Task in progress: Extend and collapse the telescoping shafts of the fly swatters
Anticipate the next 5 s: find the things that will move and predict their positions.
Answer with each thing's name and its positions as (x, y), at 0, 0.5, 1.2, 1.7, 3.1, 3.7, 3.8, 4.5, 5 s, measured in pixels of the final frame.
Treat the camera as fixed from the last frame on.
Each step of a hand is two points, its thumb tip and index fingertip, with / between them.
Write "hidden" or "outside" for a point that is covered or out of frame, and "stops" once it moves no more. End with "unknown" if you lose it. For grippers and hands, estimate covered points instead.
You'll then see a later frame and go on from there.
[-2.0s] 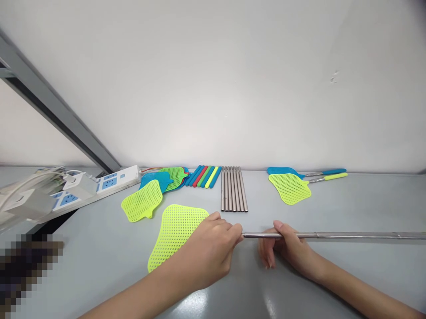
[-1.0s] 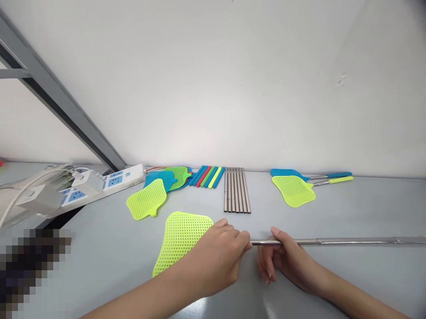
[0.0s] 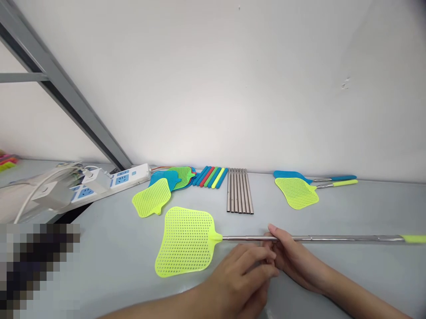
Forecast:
long neon-yellow telescoping fly swatter: (286, 238) (285, 236) (285, 233) (285, 236) (297, 242) (305, 244) (305, 243) (314, 243) (315, 243)
left hand: (263, 285)/(283, 277) (263, 279)/(276, 282) (229, 222)/(243, 245) (217, 216)/(229, 215) (229, 228)/(246, 228) (235, 231)/(252, 236) (235, 232)/(252, 237) (250, 236)/(269, 234) (250, 237)/(267, 232)
right hand: (270, 224)/(271, 257) (274, 220)/(271, 257) (276, 219)/(273, 252) (276, 220)/(271, 256) (278, 224)/(273, 270) (280, 223)/(274, 276) (280, 223)/(274, 276) (283, 221)/(275, 274) (280, 222)/(271, 273)

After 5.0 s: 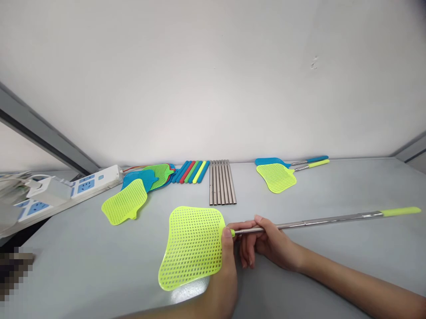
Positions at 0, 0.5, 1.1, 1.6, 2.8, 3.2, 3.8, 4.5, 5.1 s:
long neon-yellow telescoping fly swatter: (290, 226) (285, 223) (288, 224) (290, 224) (286, 224) (283, 227) (274, 216) (264, 217) (260, 226)
left hand: (229, 230)/(246, 222) (229, 228)/(245, 220) (227, 226)/(246, 222) (228, 224)/(249, 226) (242, 233)/(250, 237) unknown
right hand: (259, 211)/(250, 261) (258, 209)/(253, 254) (255, 212)/(252, 246) (255, 213)/(253, 244) (255, 210)/(255, 244) (251, 214)/(245, 245) (265, 202)/(277, 228) (265, 203)/(277, 227) (260, 211)/(270, 253)

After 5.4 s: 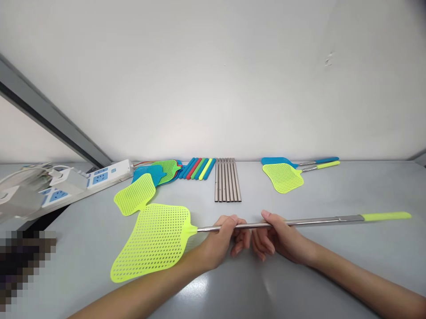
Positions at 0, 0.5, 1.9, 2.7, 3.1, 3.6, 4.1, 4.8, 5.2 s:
long neon-yellow telescoping fly swatter: (264, 225) (264, 227) (264, 227) (249, 214) (240, 231) (240, 242) (239, 248) (236, 230) (234, 219)
left hand: (238, 216)/(246, 248) (241, 218)/(253, 254) (245, 220)/(253, 258) (232, 211)/(229, 234) (244, 218)/(245, 246) (247, 227)/(244, 260) (250, 234)/(239, 268) (238, 215)/(241, 256) (221, 208)/(229, 237)
right hand: (264, 208)/(274, 253) (263, 211)/(272, 258) (260, 212)/(272, 263) (278, 187)/(286, 216) (261, 211)/(265, 254) (260, 220)/(270, 287) (265, 226)/(263, 311) (257, 217)/(240, 255) (262, 208)/(254, 243)

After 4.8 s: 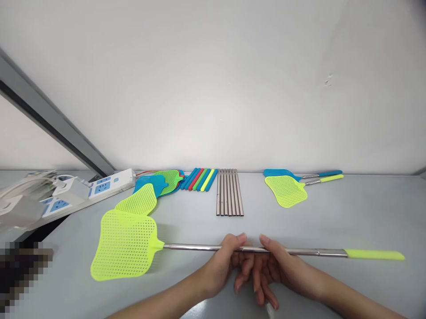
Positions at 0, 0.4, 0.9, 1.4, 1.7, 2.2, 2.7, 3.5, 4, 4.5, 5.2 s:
long neon-yellow telescoping fly swatter: (240, 249) (238, 236) (242, 239) (244, 236) (247, 237) (253, 244) (253, 248) (257, 251) (260, 258) (258, 249) (256, 242)
left hand: (242, 232)/(245, 278) (224, 223)/(232, 256) (238, 228)/(244, 261) (241, 225)/(247, 259) (246, 227)/(249, 262) (246, 232)/(251, 275) (248, 237)/(252, 282) (255, 239)/(259, 287) (258, 245)/(261, 303) (253, 238)/(260, 289) (250, 231)/(259, 271)
right hand: (261, 234)/(244, 277) (266, 224)/(258, 264) (268, 224)/(261, 259) (269, 224)/(262, 258) (270, 224)/(266, 258) (275, 227)/(274, 275) (274, 233)/(276, 289) (272, 237)/(280, 290) (273, 241)/(281, 297) (271, 233)/(279, 289) (267, 227)/(272, 277)

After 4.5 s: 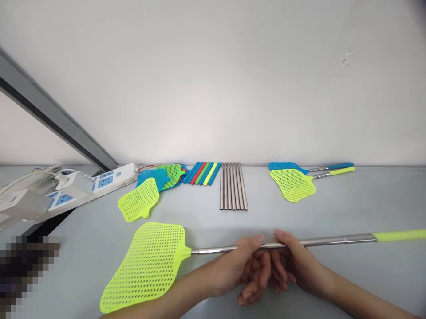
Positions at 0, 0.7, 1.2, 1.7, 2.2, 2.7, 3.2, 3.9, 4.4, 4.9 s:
long neon-yellow telescoping fly swatter: (263, 245) (261, 238) (258, 235) (258, 235) (260, 233) (259, 234) (261, 236) (263, 240) (263, 239) (271, 249)
left hand: (258, 234)/(266, 286) (254, 227)/(264, 268) (254, 225)/(268, 263) (256, 225)/(267, 260) (258, 227)/(259, 247) (262, 233)/(261, 246) (265, 237)/(263, 248) (266, 238)/(263, 251) (265, 237)/(263, 251) (270, 248)/(266, 260)
right hand: (277, 228)/(285, 285) (273, 223)/(278, 274) (273, 220)/(279, 265) (274, 219)/(277, 262) (270, 222)/(275, 254) (269, 224)/(271, 248) (270, 228)/(271, 241) (271, 232)/(267, 241) (273, 231)/(267, 236) (281, 242)/(279, 245)

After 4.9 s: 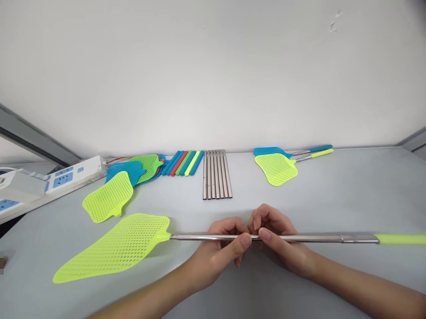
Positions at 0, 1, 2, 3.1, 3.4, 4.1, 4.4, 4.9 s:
left hand: (250, 237)/(247, 249) (250, 239)/(248, 255) (251, 241)/(249, 255) (249, 238)/(244, 254) (250, 238)/(245, 256) (249, 237)/(248, 252) (248, 237)/(247, 252) (249, 233)/(239, 235)
right hand: (261, 230)/(259, 233) (263, 223)/(268, 248) (261, 225)/(261, 248) (261, 225)/(244, 227) (263, 227)/(247, 228) (260, 224)/(246, 229) (261, 221)/(247, 230) (266, 209)/(249, 225)

